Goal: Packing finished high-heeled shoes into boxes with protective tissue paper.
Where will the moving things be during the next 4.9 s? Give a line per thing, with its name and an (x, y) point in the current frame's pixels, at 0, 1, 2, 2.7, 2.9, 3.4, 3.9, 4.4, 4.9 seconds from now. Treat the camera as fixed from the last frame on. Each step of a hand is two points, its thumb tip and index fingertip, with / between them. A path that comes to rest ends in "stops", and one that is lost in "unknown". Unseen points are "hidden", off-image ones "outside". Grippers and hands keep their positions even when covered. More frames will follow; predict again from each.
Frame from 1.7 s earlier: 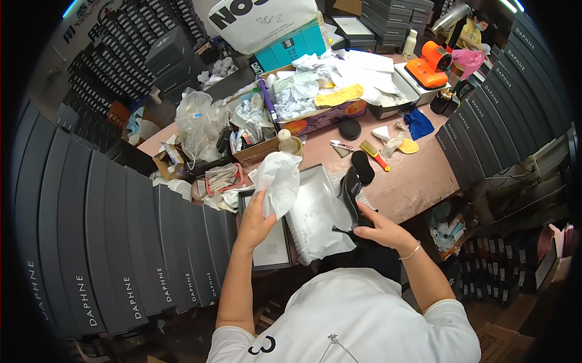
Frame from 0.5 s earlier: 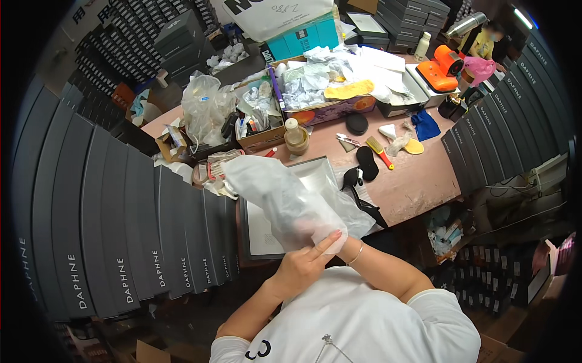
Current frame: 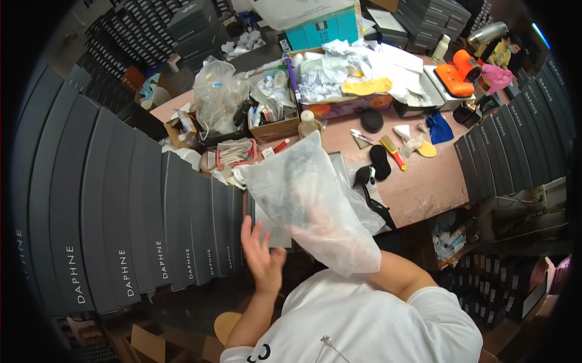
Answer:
black pointed high-heeled shoe: (305, 186) (349, 178) hidden hidden hidden hidden (269, 229) stops
white translucent shoe bag: (311, 201) (353, 174) (322, 191) stops
black pointed high-heeled shoe: (373, 193) (373, 193) (318, 214) (333, 215) (341, 214) (363, 179) (349, 197) (368, 195) (368, 207)
white translucent shoe bag: (364, 213) (286, 130) (259, 188) (260, 185) (267, 188) (296, 175) (304, 188) (304, 179) (291, 192)
left hand: (299, 251)/(287, 228) (269, 151)/(279, 139) (325, 217)/(333, 210) (269, 191)/(260, 178) (270, 148)/(257, 135) (297, 195)/(287, 197) (261, 157)/(251, 139) (325, 228)/(321, 214) (264, 221)/(262, 215)
right hand: (294, 230)/(291, 214) (347, 202)/(345, 194) (357, 245)/(354, 210) (379, 240)/(367, 237) (381, 246)/(371, 240) (413, 215)/(396, 214) (389, 220)/(376, 218) (409, 216)/(389, 213) (408, 217)/(391, 215)

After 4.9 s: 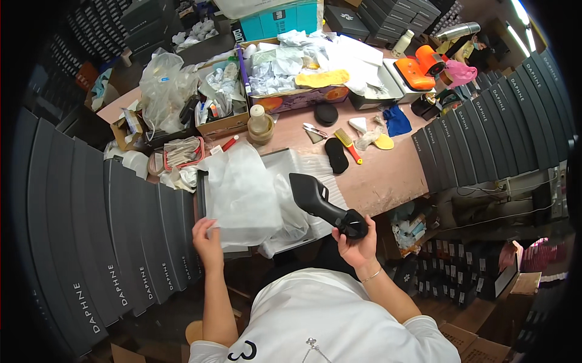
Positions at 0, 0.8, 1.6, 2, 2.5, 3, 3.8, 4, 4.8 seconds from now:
black pointed high-heeled shoe: (326, 207) (289, 218) (349, 199) (340, 229) (324, 215) (321, 217) (396, 192) hidden hidden
white translucent shoe bag: (242, 192) (248, 199) (355, 207) (289, 188) (281, 177) (281, 170) (400, 193) (382, 176) (377, 181)
white ribbed foam sheet: (320, 177) (320, 177) (320, 177) (320, 177) (320, 177) (320, 177) (320, 177) (316, 192) (315, 195)
left hand: (216, 227)/(214, 220) (240, 206)/(239, 195) (316, 215)/(313, 199) (228, 153)/(232, 150) (293, 218)/(286, 189) (273, 213)/(277, 194) (383, 269)/(392, 254) (274, 261)/(282, 269) (299, 254)/(298, 246)
right hand: (368, 214)/(350, 213) (327, 213)/(305, 217) (363, 230)/(362, 217) (387, 222)/(357, 223) (362, 215)/(347, 211) (363, 218)/(350, 213) (374, 204)/(376, 192) (364, 207)/(363, 197) (284, 227)/(282, 219)

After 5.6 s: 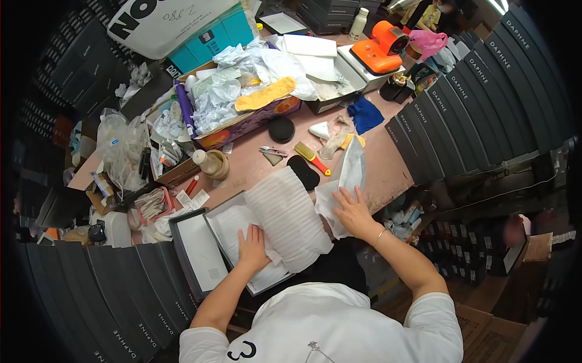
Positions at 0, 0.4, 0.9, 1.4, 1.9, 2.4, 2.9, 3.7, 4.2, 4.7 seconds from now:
black pointed high-heeled shoe: hidden hidden (256, 266) (250, 223) hidden hidden hidden hidden hidden hidden
white translucent shoe bag: (344, 186) (366, 201) (249, 263) (246, 226) hidden hidden hidden hidden hidden hidden
white ribbed foam sheet: (284, 218) (291, 215) (291, 215) (291, 215) (243, 239) (248, 231) hidden hidden hidden hidden
dark grey DAPHNE shoebox lid: (200, 254) (200, 254) (200, 254) (200, 254) (203, 253) (200, 263) (246, 238) hidden hidden hidden
left hand: (267, 254)/(260, 230) (277, 209)/(284, 201) (237, 262)/(228, 241) (262, 228)/(259, 226) (238, 272)/(229, 267) (202, 307)/(206, 301) (227, 251)/(227, 245) (318, 260)/(312, 247) (256, 305)/(247, 295) (181, 347)/(175, 297)
right hand: (342, 214)/(334, 205) (390, 157)/(380, 159) (300, 278)/(281, 265) (283, 269)/(276, 258) (253, 265)/(234, 233) (240, 249)/(235, 235) (254, 228)/(267, 225) (360, 195)/(353, 154) unknown

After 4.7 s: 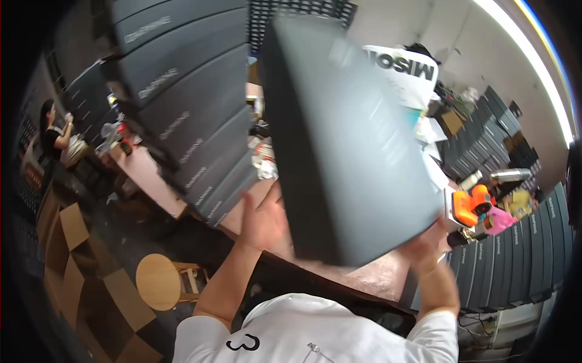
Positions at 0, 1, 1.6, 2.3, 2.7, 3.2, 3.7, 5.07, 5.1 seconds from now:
dark grey shoebox base: (314, 163) (326, 228) stops
dark grey DAPHNE shoebox lid: (355, 145) (297, 216) (281, 191) stops
white ribbed foam sheet: hidden (323, 232) (314, 217) (287, 216) (287, 216) (287, 216) (287, 216) (302, 226) (303, 226)
shoe wrapped in white bag: hidden hidden (318, 239) (318, 239) (319, 227) (365, 237) (363, 228) stops
small white paper tags: hidden hidden (331, 227) (330, 223) (296, 228) (311, 235) (306, 238) hidden hidden
white translucent shoe bag: hidden hidden hidden hidden hidden hidden (346, 244) (321, 222) (321, 222)
left hand: (255, 192)/(290, 177) (276, 214)/(276, 199) (321, 286)/(327, 280) (310, 229)/(314, 231) (296, 224)/(302, 223) (310, 233)/(315, 233) (308, 240)/(311, 236) (305, 233)/(304, 218) (306, 234)/(307, 220)
right hand: (379, 237)/(390, 230) (287, 256)/(298, 247) (283, 242)/(285, 231) (328, 238)/(329, 223) (303, 254)/(311, 249) (355, 259)/(363, 253) (362, 256)/(362, 251) (323, 236)/(339, 221) (321, 240)/(333, 225)

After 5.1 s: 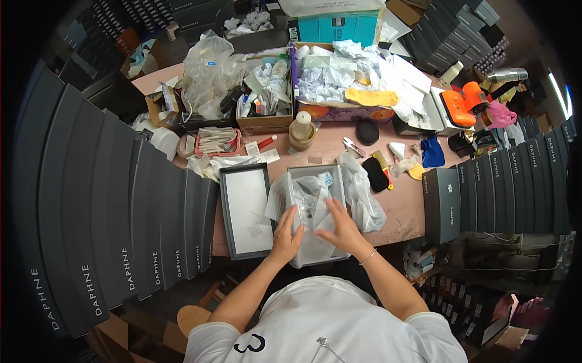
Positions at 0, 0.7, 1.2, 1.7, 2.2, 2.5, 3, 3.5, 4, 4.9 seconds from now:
white ribbed foam sheet: (293, 213) (340, 243) stops
black ankle-strap high-heeled shoe: hidden hidden hidden (320, 208) (385, 187) (358, 221) (290, 242) (299, 238) (277, 226) (276, 236)
white translucent shoe bag: (312, 204) (310, 204) (327, 214) (338, 227) (328, 183) (313, 190) stops
white rounded toe stuffing: hidden hidden hidden hidden (391, 199) (376, 226) (283, 230) (302, 235) hidden hidden
flat white shoe insert: hidden hidden hidden hidden hidden hidden hidden hidden (273, 213) (329, 181)
left hand: (302, 224)/(294, 206) (329, 234)/(327, 233) (352, 264)/(353, 251) (287, 181)/(310, 174) (303, 221)/(306, 214) (306, 193)/(317, 192) (268, 227)/(296, 234) (277, 232)/(304, 228) (249, 218)/(281, 218) (258, 238)/(274, 227)
right hand: (322, 225)/(327, 199) (324, 240)/(318, 231) (321, 235)/(318, 223) (346, 245)/(340, 233) (393, 213)/(390, 204) (392, 229)/(383, 215) (293, 241)/(287, 225) (302, 255)/(297, 229) (305, 212)/(303, 201) (261, 229)/(265, 229)

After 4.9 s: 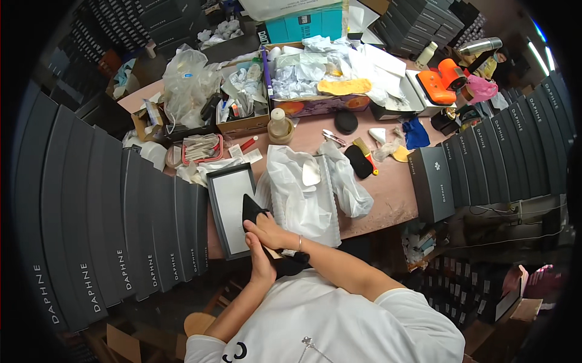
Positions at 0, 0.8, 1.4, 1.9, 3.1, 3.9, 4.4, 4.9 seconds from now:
black ankle-strap high-heeled shoe: (266, 231) (276, 248) (281, 253) (279, 253) (290, 226) (281, 238) (287, 229) (301, 233)
white rounded toe stuffing: hidden hidden hidden hidden (307, 187) (303, 187) (287, 223) (299, 219)
flat white shoe insert: (311, 173) (311, 173) (311, 173) (311, 173) (286, 215) (277, 225) (282, 215) hidden
left hand: (248, 234)/(263, 223) (251, 203)/(263, 202) (251, 213)/(258, 211) (253, 220)/(265, 213) (278, 218)/(292, 222) (274, 233)/(288, 233) (272, 221)/(290, 220) (286, 227)/(308, 232)
right hand: (250, 225)/(255, 227) (251, 253)/(257, 233) (252, 258)/(261, 248) (302, 241)/(296, 240) (307, 219)/(306, 212) (311, 209)/(300, 194) (285, 234)/(292, 217) (297, 224)/(303, 196)

